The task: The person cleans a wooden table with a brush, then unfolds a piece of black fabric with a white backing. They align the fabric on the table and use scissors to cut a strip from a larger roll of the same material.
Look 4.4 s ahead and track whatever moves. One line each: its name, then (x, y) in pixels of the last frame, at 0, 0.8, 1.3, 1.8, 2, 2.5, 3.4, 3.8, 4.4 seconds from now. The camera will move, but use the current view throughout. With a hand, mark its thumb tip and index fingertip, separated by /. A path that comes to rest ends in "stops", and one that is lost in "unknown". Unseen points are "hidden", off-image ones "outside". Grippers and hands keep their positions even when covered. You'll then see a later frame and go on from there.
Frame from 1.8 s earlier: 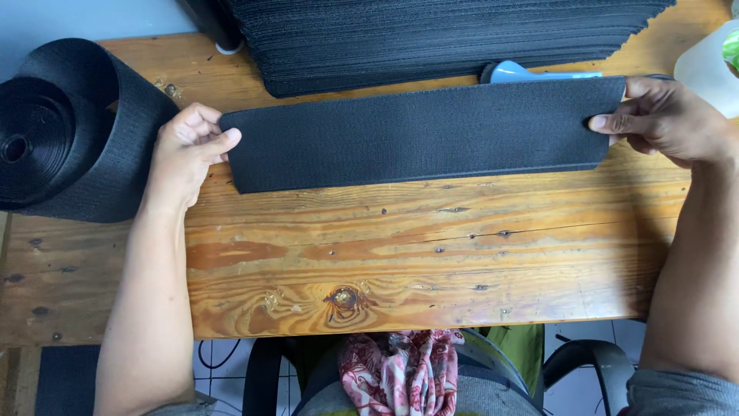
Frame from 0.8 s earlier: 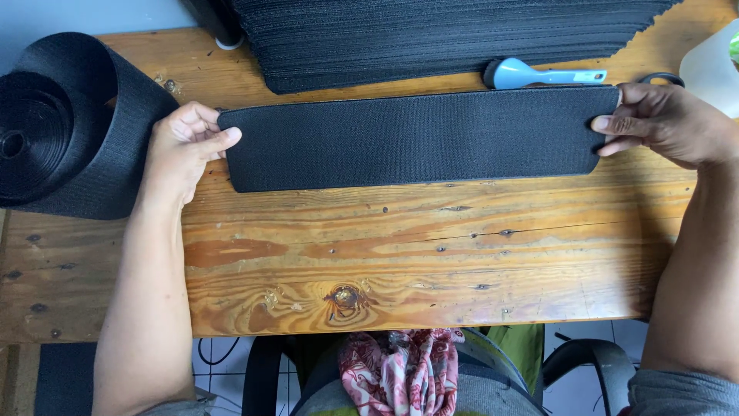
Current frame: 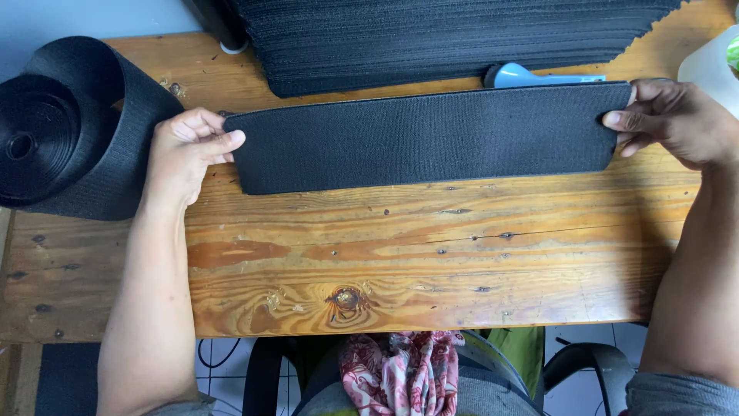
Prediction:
black fabric strip: (427, 138) (431, 135) (434, 134) (429, 134) (426, 138) (428, 144) (424, 150) (421, 159) (422, 172)
left hand: (241, 137)/(227, 132) (242, 137)/(223, 130) (247, 134)/(236, 121) (247, 136)/(246, 119) (249, 134)/(234, 126) (342, 144)/(329, 92) (392, 161)/(386, 116) (375, 150)/(377, 114) (336, 157)/(336, 134)
right hand: (607, 121)/(622, 124) (614, 114)/(622, 92) (615, 116)/(637, 111) (604, 114)/(625, 109) (603, 119)/(622, 113) (591, 128)/(598, 115) (520, 135)/(518, 95) (480, 141)/(479, 113) (487, 160)/(485, 134)

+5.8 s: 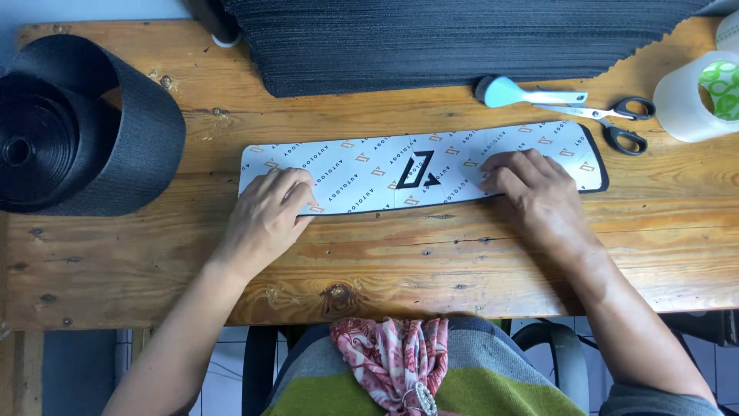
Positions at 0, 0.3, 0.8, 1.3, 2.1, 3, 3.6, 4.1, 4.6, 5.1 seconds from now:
black fabric strip: (420, 176) (418, 179) (417, 179) (416, 181) (418, 167) (433, 134) (431, 139) (423, 138) (427, 131) (428, 142)
white printed template with logo cutout: (418, 171) (416, 174) (414, 176) (415, 179) (418, 167) (433, 138) (431, 143) (423, 142) (425, 136) (425, 143)
left hand: (311, 211)/(304, 204) (349, 221)/(336, 172) (350, 210)/(348, 160) (267, 164)/(249, 153) (272, 144)/(255, 134) (257, 129)/(251, 135) (253, 125)/(252, 131) (244, 126)/(244, 130) (240, 124)/(242, 131) (250, 130)/(249, 130)
right hand: (495, 185)/(490, 188) (483, 203)/(482, 189) (457, 177)/(463, 136) (457, 179)/(464, 132) (556, 145)/(582, 150) (591, 125)/(593, 115) (591, 125)/(581, 120) (591, 116)/(584, 120) (604, 109)/(592, 104) (601, 117)/(612, 116)

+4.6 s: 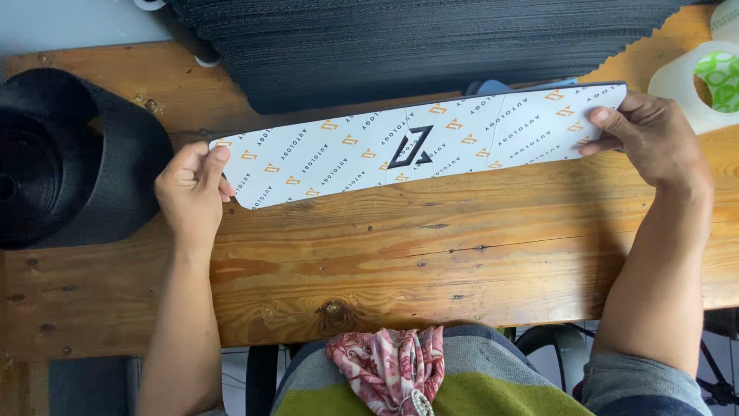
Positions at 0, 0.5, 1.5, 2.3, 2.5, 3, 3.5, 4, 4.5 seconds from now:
black fabric strip: (411, 144) (414, 155) (666, 195) (512, 189) (483, 198) (431, 312) (422, 282) (394, 283) (390, 305)
white printed template with logo cutout: (411, 147) (413, 154) (402, 159) stops
left hand: (222, 148)/(225, 154) (233, 154)/(232, 153) (234, 155)/(235, 146) (421, 323)/(417, 214) (448, 321)/(434, 266) outside/(436, 389) (388, 339)/(383, 318) (341, 352)/(347, 327) (345, 326)/(329, 271)
right hand: (592, 112)/(580, 107) (590, 119)/(601, 117) outside (529, 141)/(542, 140) (503, 168)/(519, 160) (450, 222)/(461, 213) (499, 277)/(473, 262) (426, 285)/(412, 249) (394, 246)/(403, 191)

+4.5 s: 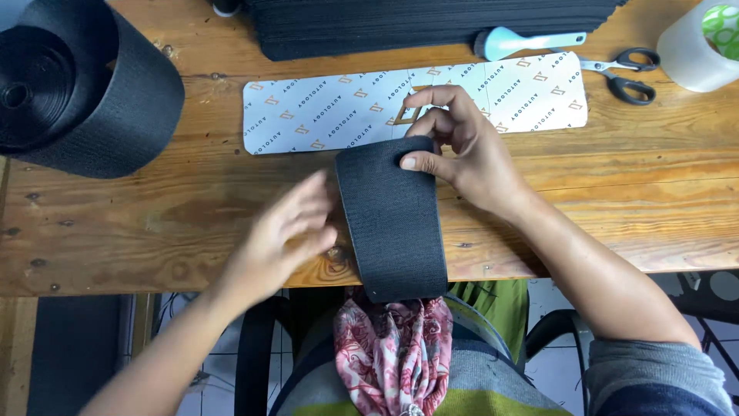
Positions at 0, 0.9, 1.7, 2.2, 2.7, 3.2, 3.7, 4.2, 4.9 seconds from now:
black fabric strip: (395, 229) (393, 197) (378, 192) (380, 193) (380, 195) (380, 190) (382, 191) (366, 184) (359, 180)
black-handled scissors: (603, 67) (603, 67) (607, 76) (619, 105) (553, 87) (445, 56) (425, 72) (430, 118) (414, 150)
left hand: (347, 242)/(333, 201) (388, 138)/(388, 138) (375, 131)/(384, 107) (375, 131)/(386, 104) (386, 132)/(389, 115) (380, 129)/(386, 110) (384, 126)/(388, 109) (360, 118)/(363, 103) (345, 103)/(350, 89)
right hand: (402, 163)/(411, 102) (504, 104)/(471, 88) (645, 98)/(647, 56) (642, 126)/(653, 107) unknown

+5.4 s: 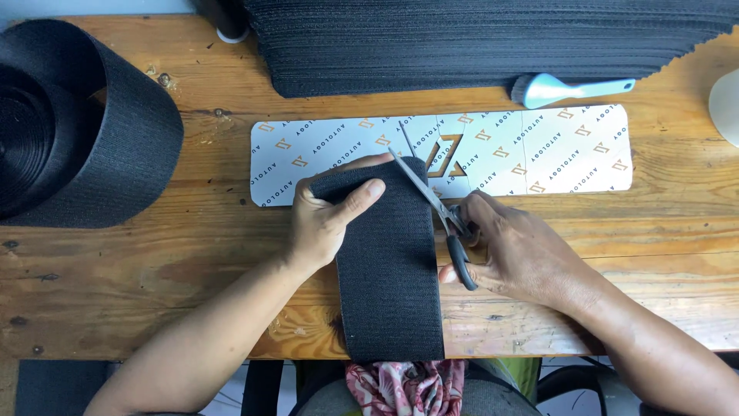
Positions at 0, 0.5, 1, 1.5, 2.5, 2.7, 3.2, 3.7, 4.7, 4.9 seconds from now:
left hand: (381, 186)/(385, 164) (396, 192)/(394, 161) (398, 196)/(396, 164) (394, 196)/(392, 165) (396, 197)/(393, 165) (394, 197)/(392, 166) (395, 200)/(393, 170) (392, 199)/(391, 170) stops

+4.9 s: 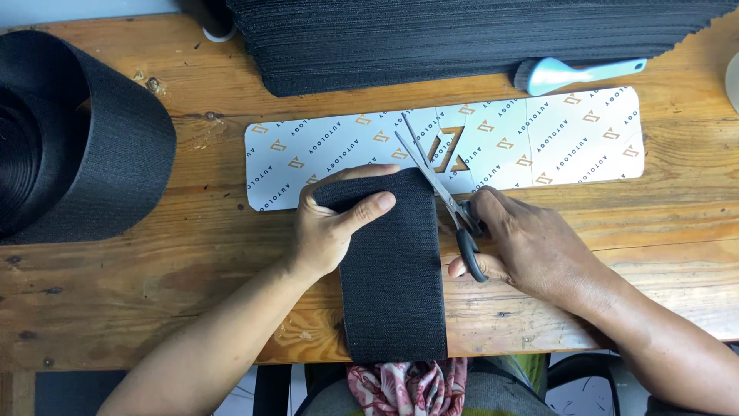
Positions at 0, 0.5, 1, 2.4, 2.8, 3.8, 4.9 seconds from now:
black fabric strip: (391, 270) (392, 277) (391, 275) (390, 276) (390, 276) (391, 273) (405, 287)
black-handled scissors: (450, 203) (451, 207) (451, 205) (451, 204) (451, 204) (452, 206) (536, 150)
left hand: (391, 197)/(389, 167) (392, 204)/(392, 177) (391, 205)/(391, 179) (390, 202)/(391, 178) (389, 203)/(389, 179) (390, 202)/(388, 175) (414, 213)/(422, 179)
right hand: (448, 265)/(478, 226) (450, 257)/(481, 215) (446, 268)/(481, 218) (445, 270)/(481, 216) (445, 269)/(481, 216) (447, 266)/(479, 215) (478, 207)/(470, 203)

